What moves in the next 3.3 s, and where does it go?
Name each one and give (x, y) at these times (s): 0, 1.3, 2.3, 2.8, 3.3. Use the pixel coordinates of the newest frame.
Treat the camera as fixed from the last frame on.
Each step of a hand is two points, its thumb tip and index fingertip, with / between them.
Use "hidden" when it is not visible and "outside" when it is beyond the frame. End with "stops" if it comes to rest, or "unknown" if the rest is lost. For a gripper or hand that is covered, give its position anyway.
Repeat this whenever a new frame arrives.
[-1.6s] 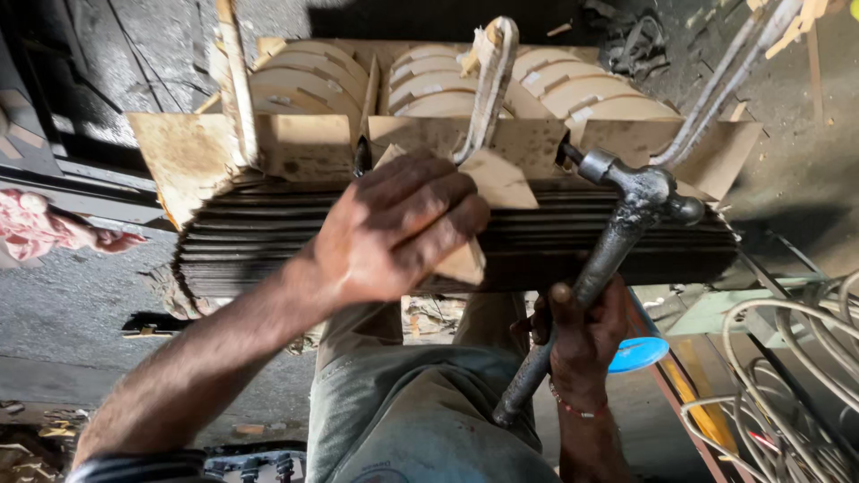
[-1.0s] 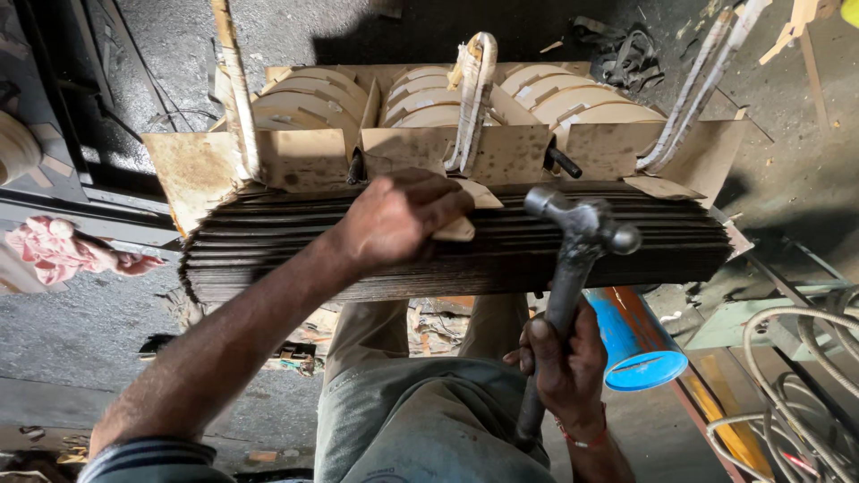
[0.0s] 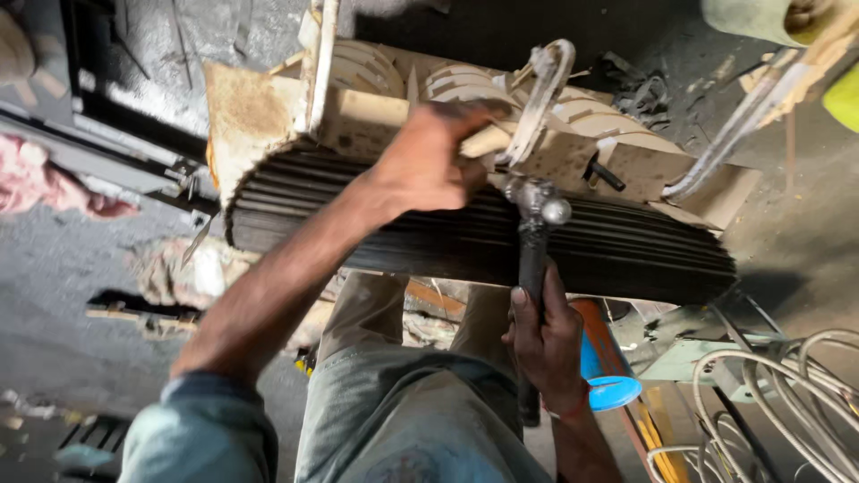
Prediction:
metal ball-peen hammer: (533, 255) (498, 205) (444, 246) (390, 223) (379, 212)
stack of pointed cardboard wedges: (483, 141) (203, 138) (304, 143) (302, 128) (302, 115)
pointed cardboard wedge: hidden (279, 122) (347, 154) (343, 150) hidden
left hand: (456, 167)/(499, 122) (249, 148)/(235, 125) (285, 166)/(314, 123) (306, 152)/(315, 138) (315, 146)/(306, 135)
right hand: (522, 297)/(533, 264) (462, 262)/(479, 222) (410, 311)/(427, 259) (377, 279)/(403, 225) (363, 259)/(385, 202)

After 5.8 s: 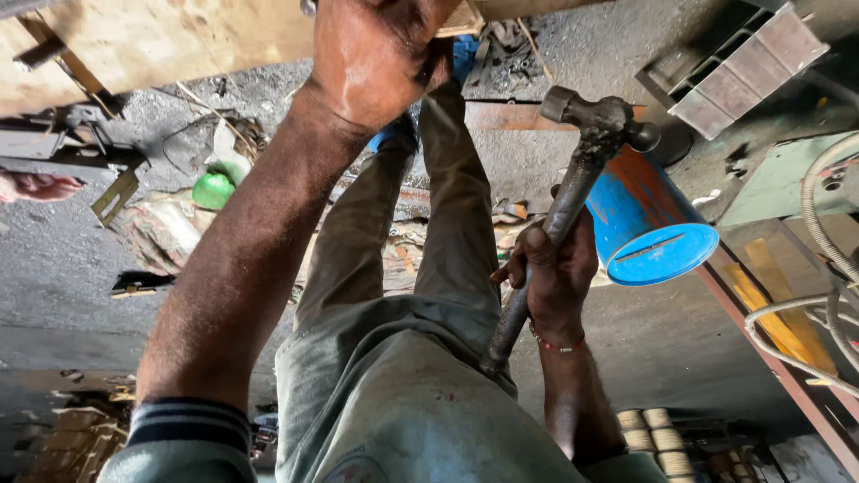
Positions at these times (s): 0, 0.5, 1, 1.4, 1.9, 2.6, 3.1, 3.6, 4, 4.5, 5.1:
metal ball-peen hammer: (574, 188) (665, 176) (555, 44) (606, 86) (596, 142) (341, 134) (393, 165) (412, 199) (281, 121) (263, 116) (260, 187)
stack of pointed cardboard wedges: (459, 19) outside outside outside (396, 159) (196, 286) hidden hidden hidden hidden (185, 253)
pointed cardboard wedge: hidden hidden hidden hidden hidden (281, 180) (313, 86) hidden hidden hidden hidden
left hand: (426, 51)/outside (453, 22)/outside unknown
right hand: (536, 231)/(556, 188) (525, 209)/(582, 151) (510, 141)/(570, 79) (505, 126)/(587, 55) (501, 207)/(548, 160) (299, 204)/(325, 157) (360, 202)/(387, 172) (371, 271)/(401, 222) (262, 196)/(295, 141) (252, 175)/(276, 109) (235, 262)/(259, 204)

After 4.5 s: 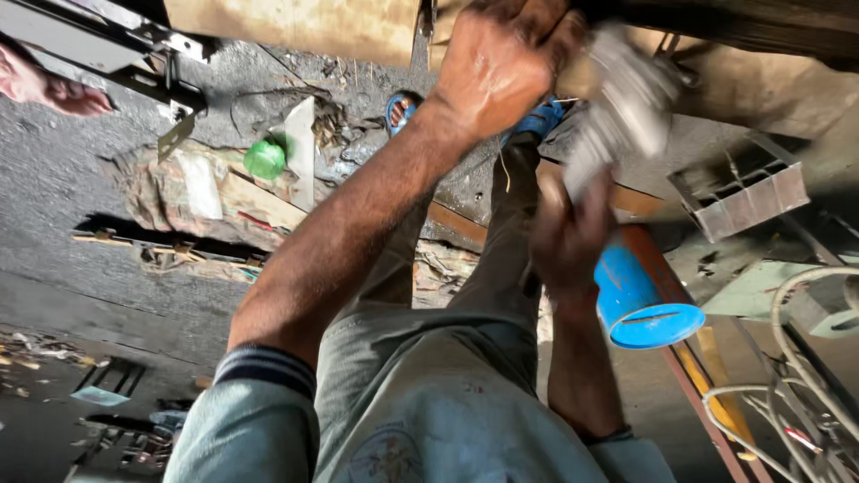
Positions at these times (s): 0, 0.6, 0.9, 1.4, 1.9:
metal ball-peen hammer: (597, 148) (546, 198) (514, 161) (532, 171) (481, 173)
stack of pointed cardboard wedges: hidden (454, 234) (419, 182) (399, 66) outside
left hand: (551, 41)/(572, 13) (458, 166)/(415, 104) (420, 258)/(407, 215) unknown
right hand: (552, 187)/(609, 146) (479, 253)/(515, 208) (465, 217)/(494, 168) (479, 222)/(519, 169) (434, 256)/(450, 194)

